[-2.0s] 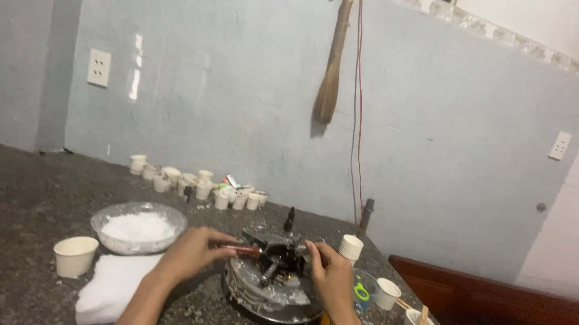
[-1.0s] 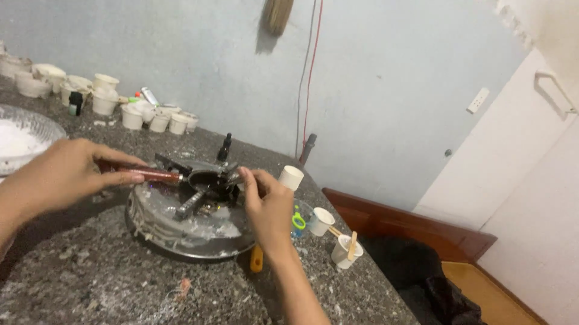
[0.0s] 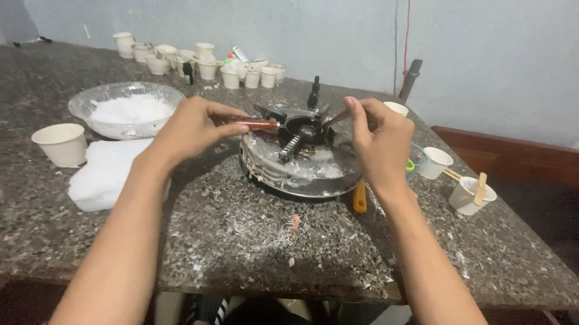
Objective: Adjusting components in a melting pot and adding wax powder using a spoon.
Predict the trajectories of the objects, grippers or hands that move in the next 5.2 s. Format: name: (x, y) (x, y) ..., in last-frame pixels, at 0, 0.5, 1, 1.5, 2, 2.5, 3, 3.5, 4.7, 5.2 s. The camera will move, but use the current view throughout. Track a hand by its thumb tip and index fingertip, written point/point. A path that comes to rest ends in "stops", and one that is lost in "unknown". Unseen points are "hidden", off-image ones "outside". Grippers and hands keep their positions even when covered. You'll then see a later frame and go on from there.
right hand: (351, 96)/(343, 109) (352, 99)/(345, 109) (347, 100)/(340, 114) (349, 97)/(340, 104) (347, 101)/(339, 113) (344, 100)/(336, 109) (344, 97)/(335, 111) (342, 100)/(331, 114) (357, 103)/(343, 112) (376, 91)/(359, 102)

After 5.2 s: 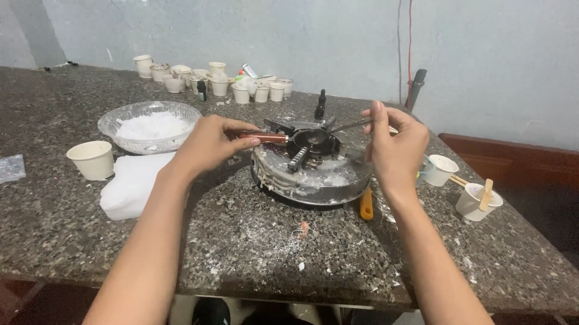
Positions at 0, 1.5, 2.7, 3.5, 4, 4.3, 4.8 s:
left hand: (261, 148)/(256, 133) (261, 149)/(257, 135) (260, 135)/(258, 125) (259, 128)/(259, 117) (256, 139)/(255, 130) stops
right hand: (378, 104)/(362, 115) (359, 113)/(346, 124) (359, 110)/(348, 121) (353, 112)/(344, 122) (358, 109)/(348, 118) (354, 110)/(344, 119) (354, 112)/(345, 120)

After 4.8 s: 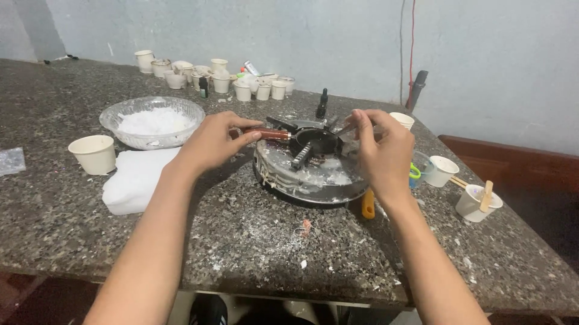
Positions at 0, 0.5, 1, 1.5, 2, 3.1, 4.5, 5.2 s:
right hand: (358, 111)/(349, 119) (354, 113)/(346, 118) (346, 115)/(339, 121) (356, 112)/(348, 117) (346, 119)/(337, 119) (355, 118)/(351, 111) (362, 110)/(358, 117) (357, 114)/(357, 117)

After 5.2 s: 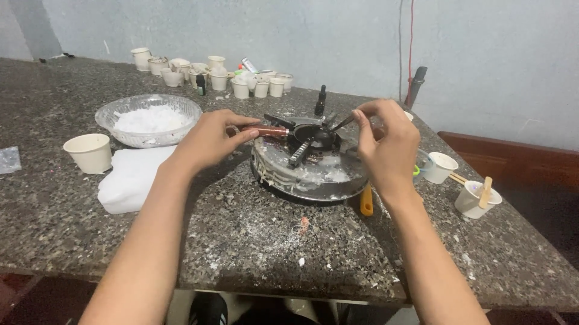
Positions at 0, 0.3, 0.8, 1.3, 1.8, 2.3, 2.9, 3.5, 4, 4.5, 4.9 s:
small black pan with reddish wooden handle: (304, 135) (304, 135) (303, 135) (304, 135) (305, 138) (307, 142) (309, 143) (311, 149) stops
metal spoon: (344, 123) (336, 128) (341, 129) (339, 126) (344, 131) (353, 133) (350, 151) (346, 152) (348, 143) (346, 146) (341, 151)
left hand: (258, 134)/(254, 122) (258, 132)/(254, 122) (259, 134)/(255, 123) (258, 134)/(257, 123) (256, 136)/(260, 125) (255, 132)/(259, 122) (260, 128)/(262, 118) (255, 110)/(258, 106) (239, 90)/(239, 73) (36, 89)/(32, 63) outside
right hand: (355, 111)/(355, 114) (349, 118)/(349, 126) (358, 111)/(355, 122) (345, 117)/(348, 125) (363, 115)/(366, 130) (371, 120)/(371, 133) (374, 121)/(377, 140) (395, 118)/(393, 141) (396, 121)/(379, 137) (388, 123)/(375, 135) (391, 123)/(377, 138)

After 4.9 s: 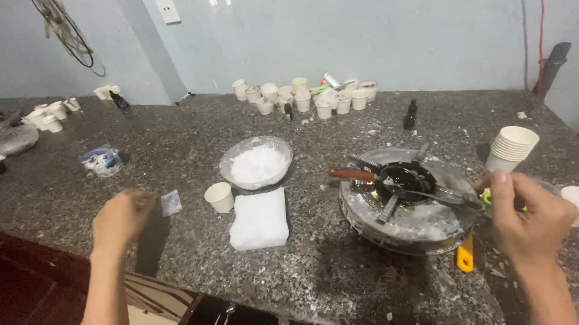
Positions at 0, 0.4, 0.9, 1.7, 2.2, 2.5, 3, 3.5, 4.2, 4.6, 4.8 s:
metal spoon: (434, 197) (434, 198) (435, 197) (437, 196) (434, 198) (436, 197) (443, 199) (446, 198) stops
small clear plastic bag: (171, 203) (170, 205) (174, 201) (194, 176) (349, 137) (382, 145) hidden hidden hidden hidden hidden
left hand: (155, 198)/(156, 197) (171, 202)/(154, 222) (181, 202)/(165, 214) (191, 174)/(184, 174) (349, 131)/(346, 125) (385, 148)/(384, 148) (394, 164)/(396, 167) (394, 170)/(397, 173) (403, 172)/(403, 171) (399, 178)/(393, 179) (400, 178)/(393, 179)
right hand: (500, 172)/(482, 184) (500, 173)/(480, 184) (497, 174)/(480, 184) (488, 178)/(470, 186) (485, 178)/(468, 187) (481, 175)/(466, 191) (478, 175)/(463, 192) (481, 174)/(468, 197) stops

